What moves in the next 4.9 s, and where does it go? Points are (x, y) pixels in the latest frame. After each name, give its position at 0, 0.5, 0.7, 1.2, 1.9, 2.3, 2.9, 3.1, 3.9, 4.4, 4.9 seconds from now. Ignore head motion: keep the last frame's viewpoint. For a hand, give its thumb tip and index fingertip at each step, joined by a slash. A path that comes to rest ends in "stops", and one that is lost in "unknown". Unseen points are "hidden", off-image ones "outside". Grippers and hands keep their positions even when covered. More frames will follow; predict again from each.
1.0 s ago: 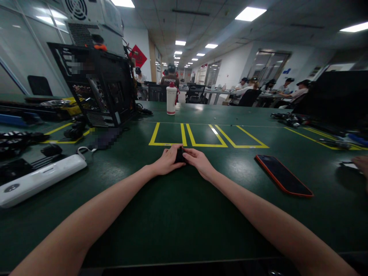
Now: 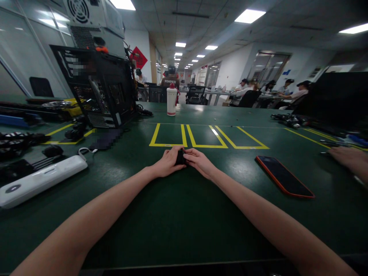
right hand: (185, 155)/(184, 153) (183, 156)/(181, 153) (184, 159)/(184, 153) (184, 154)/(183, 153) (184, 154)/(183, 154) (186, 153)/(186, 154) (184, 159)/(185, 153) (185, 154)/(186, 153) (186, 156)/(185, 152) (186, 158)/(186, 154) (185, 163)/(186, 154)

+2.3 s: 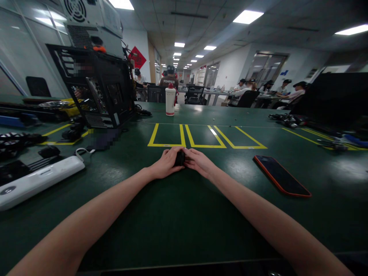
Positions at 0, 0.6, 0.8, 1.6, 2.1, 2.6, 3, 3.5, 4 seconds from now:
right hand: (184, 153)/(185, 154) (182, 159)/(183, 153) (184, 154)/(184, 153) (184, 156)/(184, 152) (184, 158)/(184, 154) (183, 163)/(184, 154) (184, 157)/(183, 152) (184, 156)/(184, 154) (183, 164)/(184, 154)

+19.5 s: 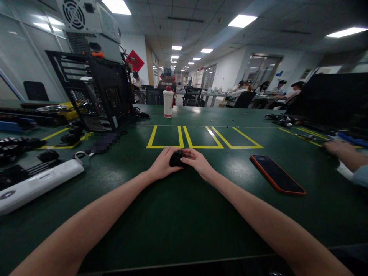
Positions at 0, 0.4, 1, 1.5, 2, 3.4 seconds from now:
small black rounded object: (176, 159) (176, 159) (176, 159) (175, 159) (173, 157) (184, 166)
left hand: (181, 168)/(183, 150) (181, 168)/(182, 150) (181, 167)/(182, 150) (181, 166)/(180, 149) (178, 160)/(175, 149) (183, 177)/(186, 157)
right hand: (182, 160)/(182, 152) (182, 162)/(183, 154) (182, 163)/(184, 155) (185, 159)/(185, 152) (183, 160)/(183, 153) (186, 176)/(181, 157)

